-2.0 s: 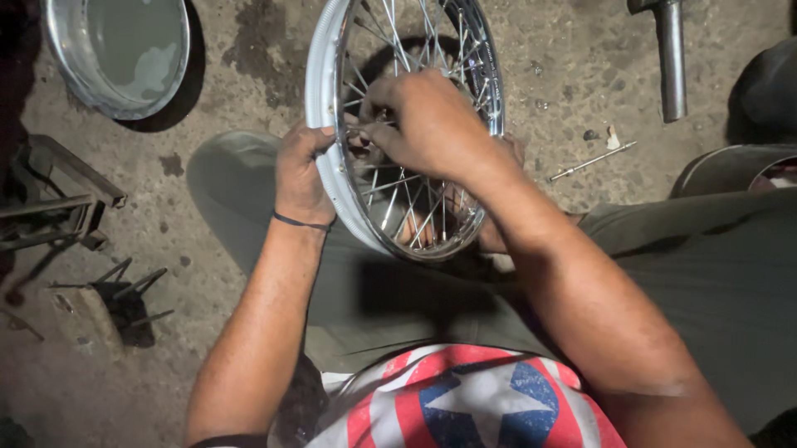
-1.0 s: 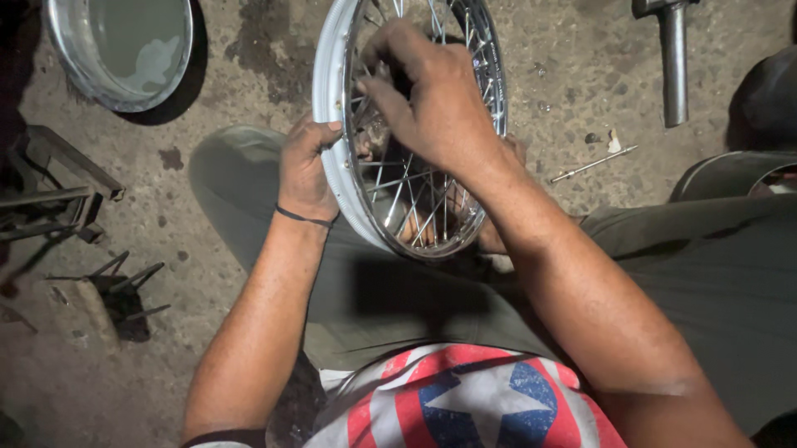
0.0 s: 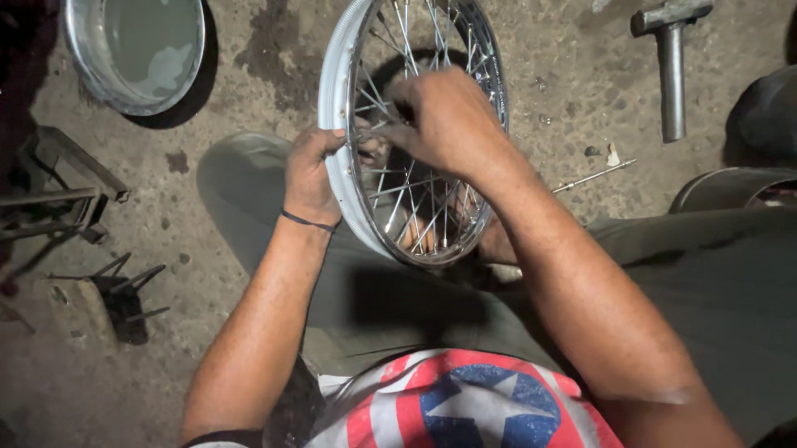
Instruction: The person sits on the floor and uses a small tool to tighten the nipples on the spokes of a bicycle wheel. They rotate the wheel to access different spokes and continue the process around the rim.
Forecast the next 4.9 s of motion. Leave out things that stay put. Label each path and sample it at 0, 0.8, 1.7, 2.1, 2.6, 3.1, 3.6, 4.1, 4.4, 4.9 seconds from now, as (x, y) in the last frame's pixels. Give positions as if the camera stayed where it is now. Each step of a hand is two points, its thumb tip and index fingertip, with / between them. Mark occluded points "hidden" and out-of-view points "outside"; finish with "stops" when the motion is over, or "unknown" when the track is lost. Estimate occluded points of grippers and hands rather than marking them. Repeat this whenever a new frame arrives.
chrome spoked wheel: (413, 124) (410, 118) (430, 122) (428, 125) (413, 128) (424, 126) (423, 131) (428, 127) (434, 129) (416, 127)
small metal spoke wrench: (377, 126) (375, 124) (394, 114) (387, 133) (365, 149) (372, 151) (384, 150) (368, 171) (385, 175) (399, 111)
left hand: (334, 130)/(357, 120) (330, 126)/(345, 122) (347, 126)/(370, 119) (339, 137)/(369, 126) (323, 138)/(353, 132) (331, 130)/(350, 121) (323, 124)/(339, 111) (327, 121)/(341, 111) (357, 123)/(376, 85) (332, 96)/(351, 87)
right hand: (388, 133)/(395, 119) (380, 147)/(379, 137) (410, 121)/(415, 94) (388, 174)/(398, 154) (373, 177)/(367, 156) (380, 171)/(380, 157) (402, 168)/(386, 139) (370, 185)/(362, 156) (380, 176)/(375, 154) (406, 122)/(398, 105)

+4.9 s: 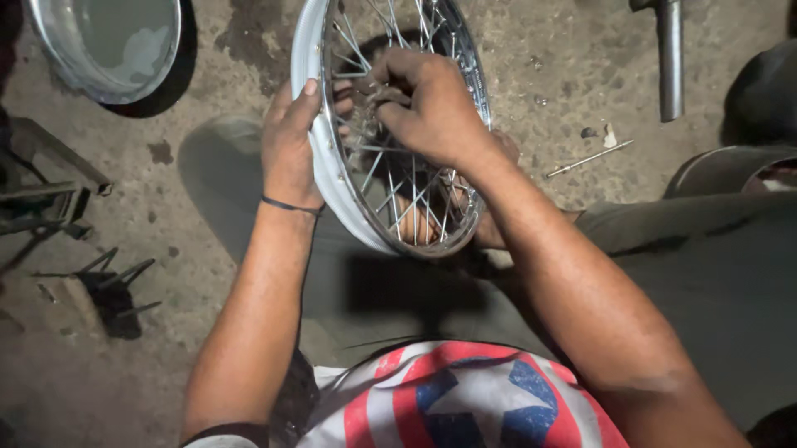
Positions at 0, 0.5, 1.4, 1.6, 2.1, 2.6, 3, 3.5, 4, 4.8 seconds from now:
chrome spoked wheel: (392, 109) (392, 109) (394, 108) (392, 106) (410, 103) (402, 103) stops
small metal spoke wrench: (375, 95) (354, 138) (365, 135) (367, 162) (364, 147) (361, 134) (348, 127) (355, 157) (360, 122) (355, 120)
left hand: (310, 82)/(328, 72) (310, 77)/(341, 82) (318, 118)/(357, 125) (315, 110)/(362, 119) (330, 97)/(369, 112) (303, 88)/(336, 111) (304, 86)/(329, 104) (306, 85)/(332, 100) (304, 85)/(334, 110) (305, 89)/(333, 102)
right hand: (382, 105)/(374, 89) (363, 145)/(354, 113) (370, 144)/(374, 142) (362, 172)/(341, 140) (354, 181)/(361, 144) (375, 130)/(376, 118) (363, 129)/(364, 117) (366, 169)/(369, 164) (377, 124)/(381, 104) (360, 130)/(362, 108)

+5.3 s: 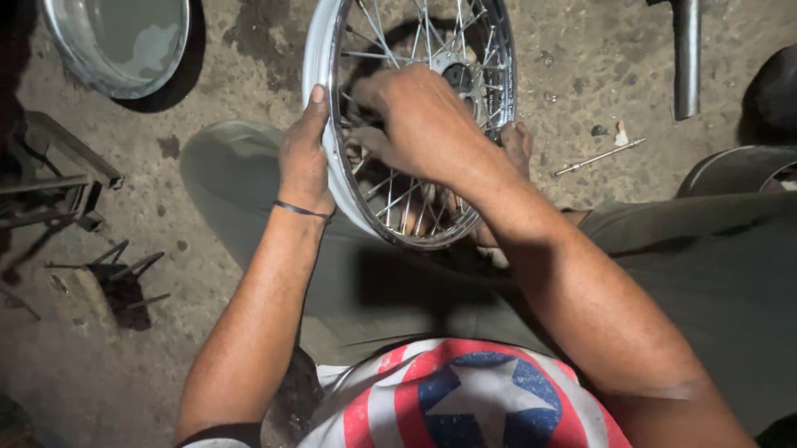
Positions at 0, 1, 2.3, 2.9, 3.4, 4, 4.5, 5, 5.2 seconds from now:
chrome spoked wheel: (410, 101) (409, 100) (409, 102) (409, 105) (430, 88) (405, 97) (410, 92) stops
small metal spoke wrench: (362, 122) (372, 130) (373, 154) (364, 162) (448, 71) (358, 133) (371, 86) (375, 48) hidden
left hand: (315, 91)/(341, 106) (316, 91)/(340, 104) (316, 88)/(338, 107) (313, 92)/(334, 107) (365, 103)/(402, 132) (296, 83)/(340, 83) (331, 81)/(356, 74) (341, 80)/(356, 79) (344, 77)/(355, 80)
right hand: (370, 133)/(370, 111) (387, 146)/(385, 136) (383, 180)/(384, 149) (395, 174)/(387, 163) (472, 103)/(466, 92) (346, 114)/(360, 103) (384, 86)/(382, 81) (375, 37)/(388, 37) (366, 30)/(397, 40)

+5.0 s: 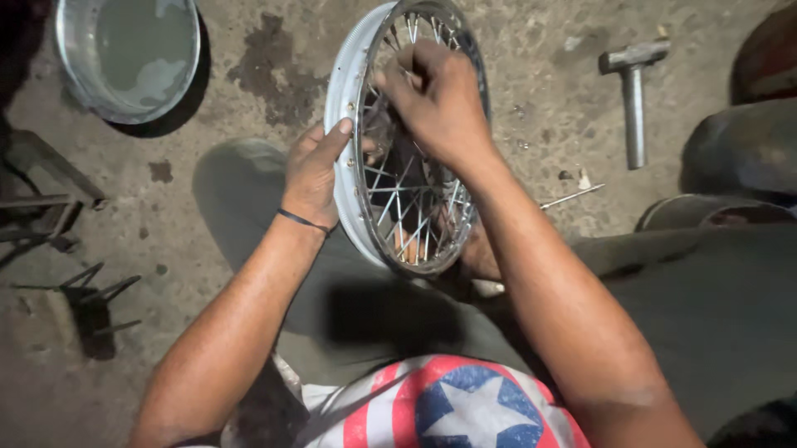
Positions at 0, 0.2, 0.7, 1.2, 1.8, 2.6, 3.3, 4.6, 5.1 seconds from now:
chrome spoked wheel: (407, 137) (408, 137) (409, 150) (401, 156) (404, 138) stops
small metal spoke wrench: (380, 100) hidden hidden hidden (373, 111) (361, 168) (370, 142) (380, 125) hidden
left hand: (347, 124)/(360, 123) (350, 121)/(359, 124) (368, 121)/(386, 123) (347, 122)/(370, 117) (342, 122)/(372, 125) (330, 126)/(363, 127) (335, 118)/(370, 120) (337, 116)/(371, 112) (336, 128)/(364, 114)

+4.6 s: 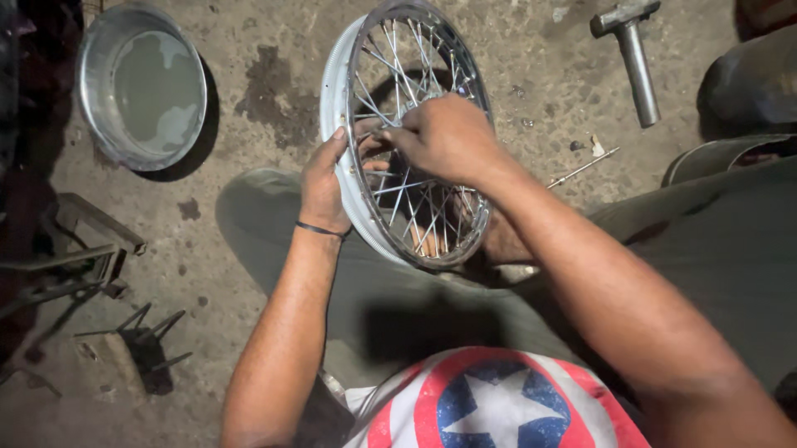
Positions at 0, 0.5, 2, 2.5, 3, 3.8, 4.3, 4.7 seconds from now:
chrome spoked wheel: (408, 136) (405, 141) (400, 115) (404, 113) (408, 110) (402, 144) (403, 137) (405, 134)
small metal spoke wrench: (380, 131) hidden hidden hidden hidden hidden (410, 141) (353, 141)
left hand: (338, 130)/(370, 121) (339, 143)/(364, 125) (341, 102)/(364, 103) unknown
right hand: (388, 138)/(403, 140) (376, 129)/(394, 134) (379, 154)/(384, 150) (367, 100)/(362, 90) (392, 160)/(387, 144) (422, 133)/(422, 119) (405, 147)/(403, 137) (353, 153)/(349, 130)

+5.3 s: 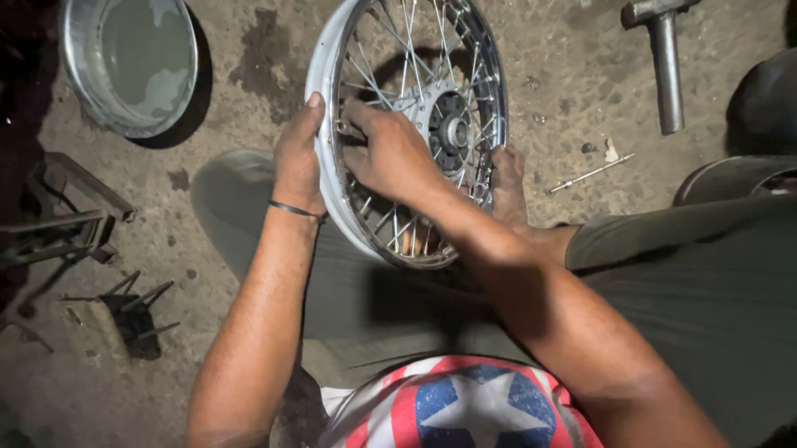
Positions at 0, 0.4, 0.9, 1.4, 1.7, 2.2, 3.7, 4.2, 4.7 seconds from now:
chrome spoked wheel: (407, 126) (406, 124) (403, 126) (402, 131) (404, 128) (412, 138) (420, 138) (420, 137) (402, 130)
small metal spoke wrench: (351, 136) (382, 121) (348, 163) (369, 163) (388, 163) (388, 110) (409, 123) (408, 123) hidden
left hand: (311, 97)/(337, 104) (310, 95)/(338, 98) (311, 92)/(336, 96) (324, 124)/(347, 124) (336, 138)/(379, 138) (355, 125)/(390, 123) (368, 133)/(403, 126) (376, 131)/(412, 129) (338, 130)/(356, 117)
right hand: (346, 151)/(341, 126) (377, 130)/(372, 107) (354, 178)/(352, 155) (378, 177)/(377, 140) (408, 160)/(410, 150) (383, 99)/(396, 91) (412, 85)/(425, 93) (411, 72)/(425, 77) (398, 186)/(410, 166)

